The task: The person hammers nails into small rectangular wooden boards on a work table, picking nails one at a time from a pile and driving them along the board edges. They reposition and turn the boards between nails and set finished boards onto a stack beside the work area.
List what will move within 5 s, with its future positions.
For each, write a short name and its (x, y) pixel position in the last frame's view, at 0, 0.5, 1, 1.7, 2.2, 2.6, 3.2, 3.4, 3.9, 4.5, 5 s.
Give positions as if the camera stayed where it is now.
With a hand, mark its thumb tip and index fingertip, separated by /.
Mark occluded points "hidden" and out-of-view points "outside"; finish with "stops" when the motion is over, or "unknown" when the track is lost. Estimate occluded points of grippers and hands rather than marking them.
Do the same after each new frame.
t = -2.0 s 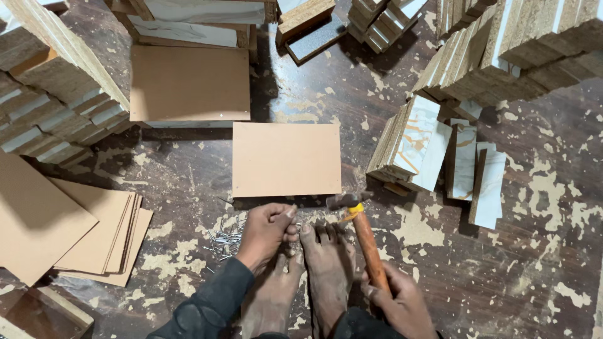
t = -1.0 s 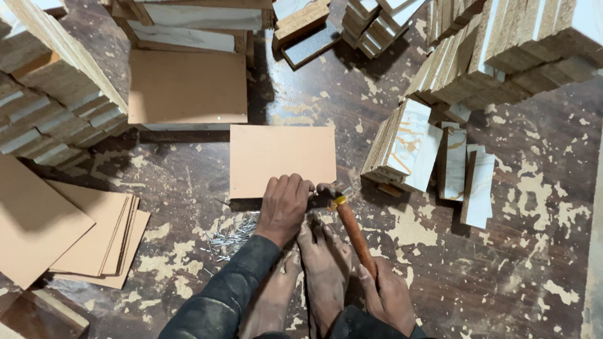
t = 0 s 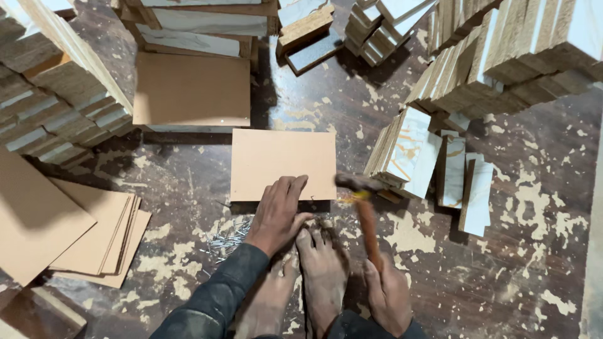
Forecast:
wooden-handled hammer: (367, 226) (368, 250) (347, 229) (325, 227) (313, 232) (326, 228) (321, 226) (321, 226) (321, 228) (319, 228) (319, 233)
small steel nail: hidden hidden hidden (278, 201) (271, 196) (265, 193) (275, 201) (276, 201) (276, 197) (274, 198) hidden
left hand: (311, 216)/(303, 176) (298, 222)/(281, 181) (231, 253)/(229, 246) (273, 202)/(275, 196) (268, 202)/(270, 195) (264, 201)/(266, 189) (263, 210)/(271, 196) (268, 206)/(272, 195) (270, 200)/(271, 193) (267, 200)/(268, 192) (277, 213)/(263, 175)
right hand: (369, 267)/(368, 268) (368, 270)/(370, 253) (356, 265)/(362, 257) (343, 263)/(346, 253) (340, 266)/(344, 250) (346, 264)/(348, 256) (341, 264)/(345, 248) (340, 263)/(342, 252) (339, 262)/(342, 252) (340, 262)/(341, 253) (337, 258)/(340, 242)

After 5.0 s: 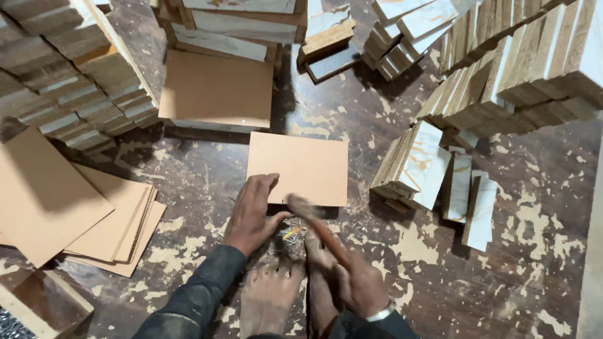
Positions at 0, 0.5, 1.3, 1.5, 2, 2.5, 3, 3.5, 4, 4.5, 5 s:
wooden-handled hammer: (327, 237) (326, 217) (364, 225) (354, 223) (329, 235) stops
wooden box with tan panel: (297, 169) (298, 171) (299, 176) (297, 175) (302, 171) (295, 166) outside hidden hidden hidden hidden
marble-patterned chipboard strip: (420, 155) (420, 155) (420, 155) (420, 155) (420, 155) (420, 155) (420, 155) (420, 155) (416, 156) (316, 200) (298, 204)
left hand: (286, 215)/(275, 177) (279, 216)/(272, 164) (275, 199)/(242, 170) (272, 201)/(245, 171) (273, 210)/(247, 180) (270, 211)/(249, 178) outside (254, 156)/(230, 127) (253, 202)/(238, 180) (288, 195)/(284, 172) (220, 218)/(207, 200)
right hand: (341, 264)/(345, 248) (339, 254)/(342, 247) (363, 252)/(376, 238) (343, 231)/(362, 203) (327, 217)/(356, 184) (330, 192)/(352, 156) outside (408, 152)/(442, 130) (392, 182)/(421, 172) (356, 212)/(348, 199) (332, 201)/(323, 198)

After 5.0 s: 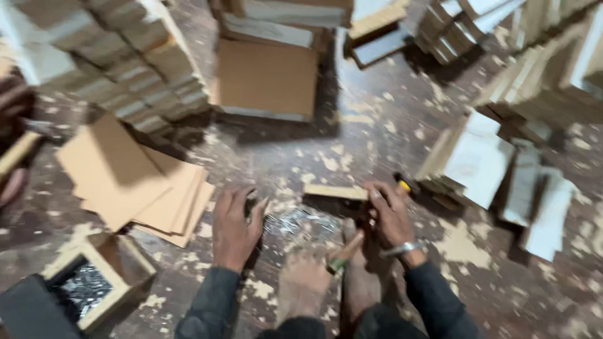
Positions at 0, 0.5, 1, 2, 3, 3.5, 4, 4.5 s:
thin tan board: (113, 171) (116, 170) (130, 184) (298, 130) (302, 136) stops
marble-patterned chipboard strip: (337, 193) (334, 191) (336, 188) (304, 186) hidden hidden hidden hidden
left hand: (262, 201)/(251, 184) (160, 182)/(84, 200) (143, 207)/(123, 207) (274, 149)/(273, 144) (272, 193)/(269, 185) (263, 188)/(270, 186) (276, 191)/(269, 178) (297, 219)/(300, 209)
right hand: (372, 192)/(363, 188) (367, 189)/(361, 183) (368, 184)/(365, 178) (334, 177)/(339, 175) (342, 187)/(343, 179) (349, 187)/(352, 184) (341, 195)/(355, 187) (364, 224)/(396, 221)

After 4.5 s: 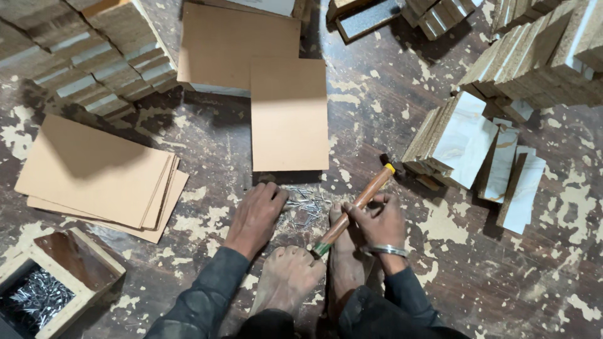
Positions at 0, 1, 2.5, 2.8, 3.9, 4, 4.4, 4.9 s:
wooden-handled hammer: (358, 205) (362, 218) (368, 198) (378, 191) (357, 204) (360, 193) (366, 187) (367, 167)
small steel nail: hidden hidden (300, 189) (317, 175) (316, 167) stops
left hand: (280, 205)/(283, 194) (281, 199)/(280, 192) (293, 193)/(293, 187) (311, 181)/(310, 172) (312, 164)/(309, 160) (310, 167)/(312, 162) (282, 181)/(273, 154) (253, 181)/(260, 158)
right hand: (347, 207)/(379, 202) (354, 230)/(355, 217) (360, 218)/(358, 206) (373, 219)/(365, 216) (372, 235)/(377, 224) (370, 228)/(372, 224) (369, 215)/(367, 223) (323, 171)/(330, 156)

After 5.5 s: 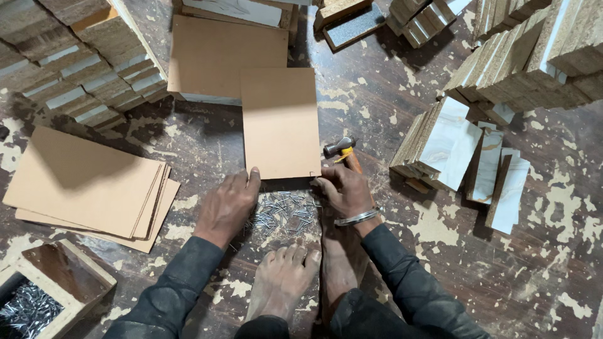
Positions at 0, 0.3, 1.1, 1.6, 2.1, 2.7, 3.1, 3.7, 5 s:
wooden-handled hammer: (357, 174) (357, 174) (362, 190) (358, 205) (374, 207) (355, 195) (358, 188) (366, 205) (326, 202)
left hand: (245, 180)/(255, 164) (242, 179)/(255, 163) (240, 180)/(254, 165) (242, 178)/(254, 164) (243, 175)/(254, 164) (243, 176)/(253, 163) (244, 175)/(256, 161) (274, 220)/(266, 201) (266, 178)/(268, 170)
right hand: (315, 174)/(320, 168) (315, 169)/(322, 167) (362, 220)/(372, 209) (369, 247)/(374, 228) (373, 244)/(377, 229) (365, 236)/(371, 223) (369, 226)/(380, 216) (373, 243)/(380, 226) (347, 243)/(350, 218)

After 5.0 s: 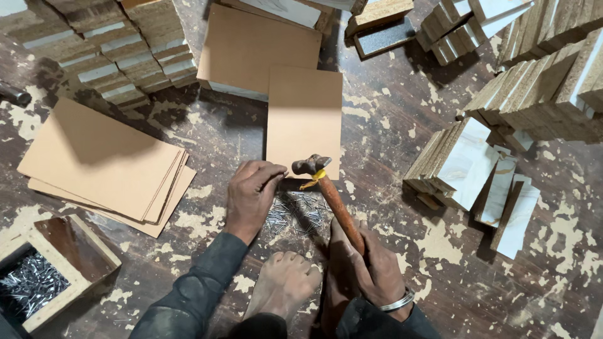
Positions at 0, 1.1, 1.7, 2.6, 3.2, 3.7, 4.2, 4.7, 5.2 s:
wooden-handled hammer: (337, 207) (337, 205) (336, 208) (349, 210) (332, 201) (333, 192) (326, 206) (383, 202) hidden
thin tan board: (304, 122) (304, 122) (306, 122) (305, 122) (307, 122) (308, 124) (311, 124) (321, 122) (361, 195)
left hand: (280, 176)/(283, 168) (277, 177)/(280, 168) (269, 180)/(276, 163) (269, 179)/(275, 166) (277, 180)/(279, 165) (269, 177)/(265, 146) (272, 181)/(266, 145) (285, 165)/(283, 160) (309, 144)/(318, 117)
right hand: (351, 250)/(357, 225) (353, 243)/(357, 224) (351, 249)/(355, 225) (352, 243)/(354, 230) (343, 235)/(351, 219) (349, 232)/(354, 220) (347, 244)/(356, 221) (381, 228)/(389, 222) (400, 205)/(402, 194)

